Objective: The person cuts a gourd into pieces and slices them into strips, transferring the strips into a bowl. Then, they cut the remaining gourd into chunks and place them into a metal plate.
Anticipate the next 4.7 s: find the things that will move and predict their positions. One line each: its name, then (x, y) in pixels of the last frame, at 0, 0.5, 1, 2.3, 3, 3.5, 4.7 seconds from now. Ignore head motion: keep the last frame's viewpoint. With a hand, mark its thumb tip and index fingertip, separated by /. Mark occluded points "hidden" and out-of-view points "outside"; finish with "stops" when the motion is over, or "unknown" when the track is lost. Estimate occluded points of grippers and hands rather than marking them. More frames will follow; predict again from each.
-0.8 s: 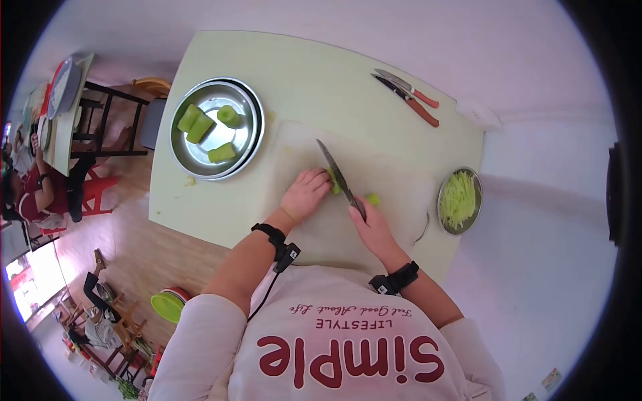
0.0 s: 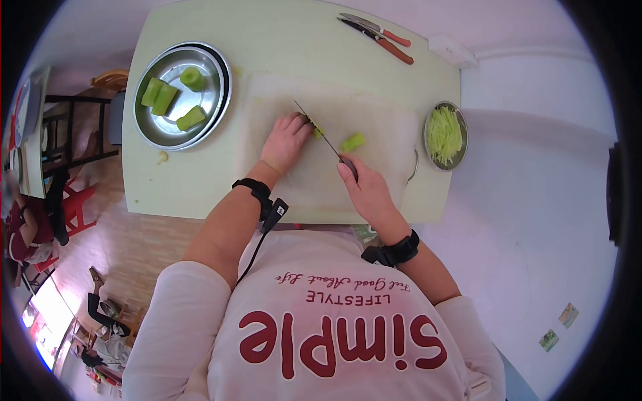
cleaver with dark patterned blade: (327, 141) (330, 134) (366, 129) (453, 149) (430, 195) (363, 156) (328, 131)
left hand: (302, 137)/(311, 124) (304, 137)/(311, 126) (313, 133)/(334, 112) (377, 137)/(380, 132) (498, 170)/(506, 171) (288, 136)/(289, 129) (303, 138)/(311, 127)
right hand: (341, 166)/(343, 160) (346, 160)/(348, 157) (392, 150)/(360, 159) (466, 176)/(446, 174) (437, 211)/(421, 211) (382, 184)/(369, 189) (349, 157)/(347, 151)

